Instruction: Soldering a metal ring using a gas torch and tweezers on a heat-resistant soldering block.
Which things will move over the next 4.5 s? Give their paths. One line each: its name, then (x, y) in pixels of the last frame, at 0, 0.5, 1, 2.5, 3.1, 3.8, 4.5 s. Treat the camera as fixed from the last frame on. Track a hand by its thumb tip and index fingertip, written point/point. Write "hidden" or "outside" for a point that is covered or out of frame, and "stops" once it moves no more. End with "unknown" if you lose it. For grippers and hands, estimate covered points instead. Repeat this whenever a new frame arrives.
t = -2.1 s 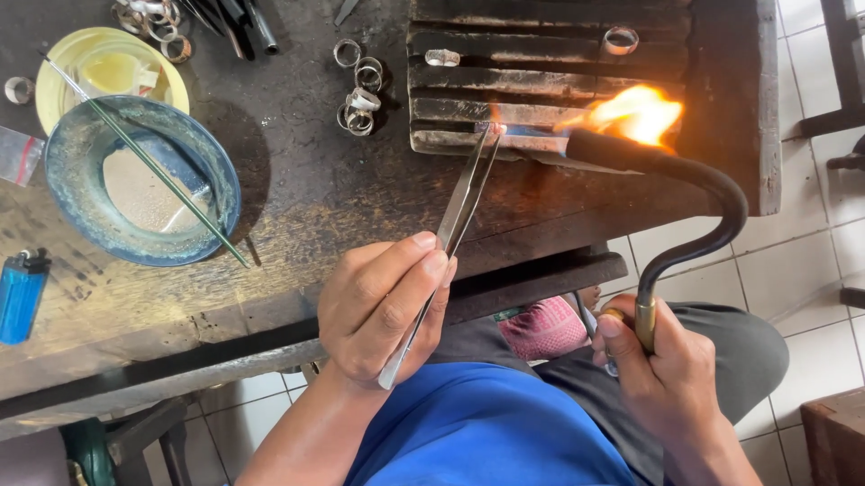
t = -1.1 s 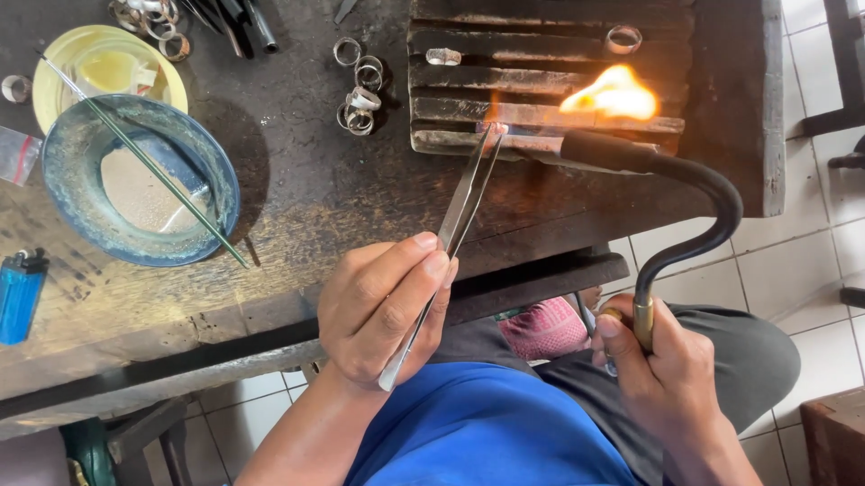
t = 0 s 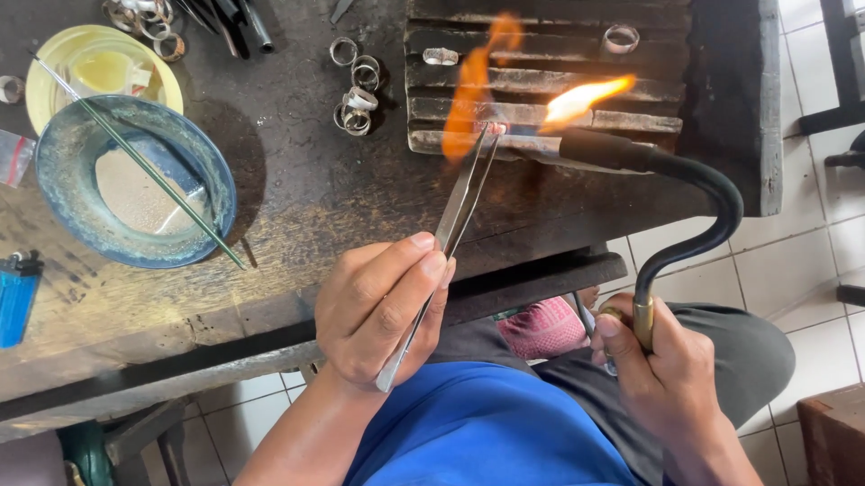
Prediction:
metal tweezers: (441, 248) (440, 248) (440, 247) (398, 256) (390, 252) (372, 246) (396, 236)
gas torch with curved black neck: (705, 240) (721, 246) (710, 242) (824, 238) (677, 226) (813, 218) (783, 220)
left hand: (444, 264)/(441, 261) (444, 262)/(441, 263) (444, 263)/(441, 262) (406, 265)/(389, 256) (398, 262)/(379, 252) (384, 258)/(365, 244) (406, 250)/(387, 237)
right hand: (609, 316)/(603, 325) (611, 317)/(606, 320) (610, 319)/(604, 324) (652, 299)/(642, 302) (605, 309)/(607, 316) (622, 285)/(615, 282) (615, 282)/(605, 292)

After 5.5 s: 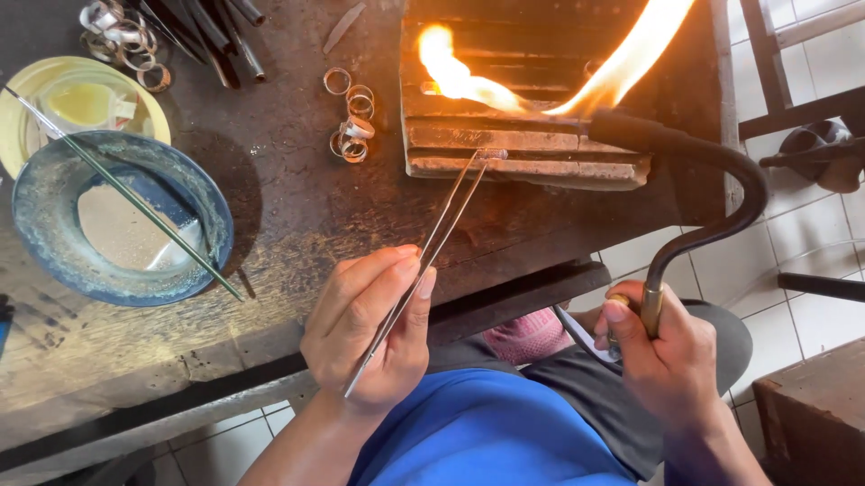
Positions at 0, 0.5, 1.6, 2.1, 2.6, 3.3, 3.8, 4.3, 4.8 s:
gas torch with curved black neck: (719, 231) (727, 231) (729, 248) (770, 228) (719, 253) (736, 255) (720, 257) (725, 251) (736, 255)
right hand: (615, 301)/(608, 305) (618, 303)/(612, 310) (624, 315)/(617, 320) (675, 312)/(671, 295) (682, 329)/(694, 315) (687, 332)/(694, 331) (676, 333)/(693, 312) (671, 335)/(689, 315) (678, 337)/(687, 339)

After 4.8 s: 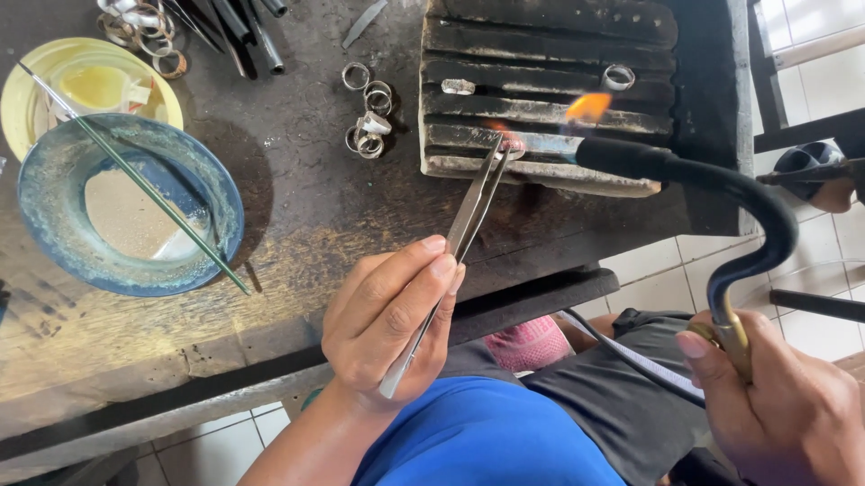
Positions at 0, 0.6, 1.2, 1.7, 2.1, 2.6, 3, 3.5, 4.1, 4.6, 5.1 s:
gas torch with curved black neck: (757, 261) (733, 262) (786, 262) (740, 265) (733, 261) (750, 262) (741, 261) (775, 278) (746, 264) (747, 262) (738, 264)
right hand: (696, 341)/(704, 344) (683, 341)/(701, 327) (712, 342)/(711, 355) (693, 347)/(710, 341) (691, 347)/(709, 336) (696, 344)/(705, 333) (694, 342)/(709, 333) (706, 352)/(711, 339) (696, 342)/(709, 327) stops

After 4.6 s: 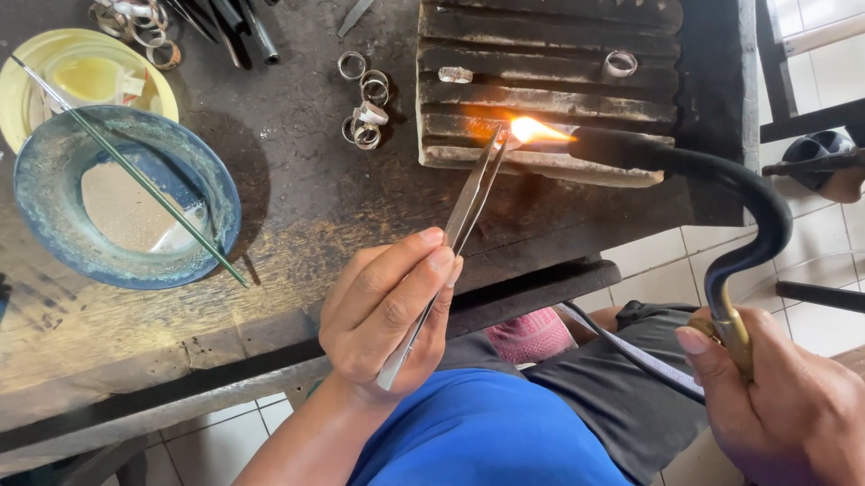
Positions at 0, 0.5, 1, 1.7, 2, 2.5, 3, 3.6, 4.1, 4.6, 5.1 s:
gas torch with curved black neck: (752, 254) (742, 255) (743, 256) (798, 249) (821, 250) (780, 248) (736, 261) (809, 257) (787, 260) (735, 257) (731, 232)
right hand: (699, 337)/(709, 324) (691, 335)/(705, 322) (692, 338)/(703, 322) (709, 328)/(706, 334) (705, 331)/(703, 329) (685, 330)/(685, 334) (668, 338)/(669, 348) (683, 327)/(677, 332) (676, 329)/(677, 333) (658, 329)/(657, 332) (651, 316)/(651, 319)

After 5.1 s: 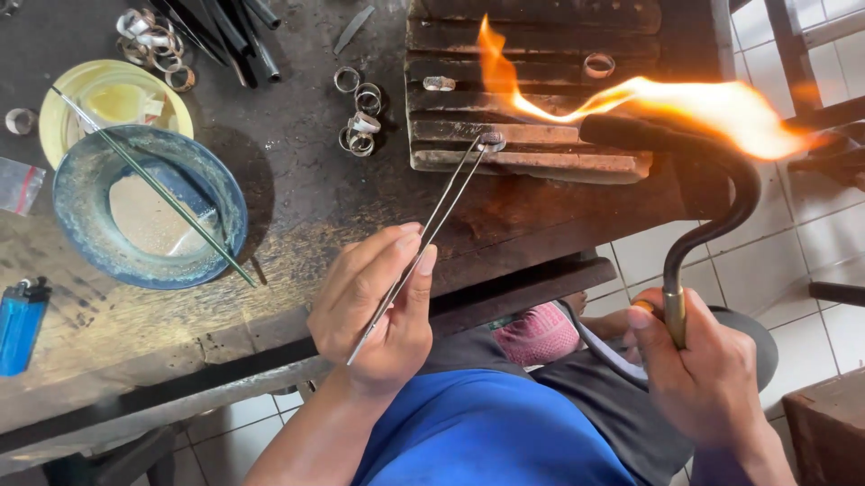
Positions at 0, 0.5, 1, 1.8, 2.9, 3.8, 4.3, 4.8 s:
metal tweezers: (420, 247) (462, 242) (459, 237) (465, 244) (435, 238) (435, 240) (442, 239) (442, 238)
gas torch with curved black neck: (718, 227) (728, 228) (718, 235) (720, 237) (732, 238) (747, 250) (727, 251) (726, 249)
small silver ring: (491, 142) (516, 140) stops
left hand: (429, 255)/(414, 243) (472, 252)/(463, 241) (468, 251)/(458, 238) (474, 258)/(465, 245) (448, 252)/(432, 241) (444, 253)/(427, 242) (449, 254)/(435, 242) (450, 253)/(436, 240)

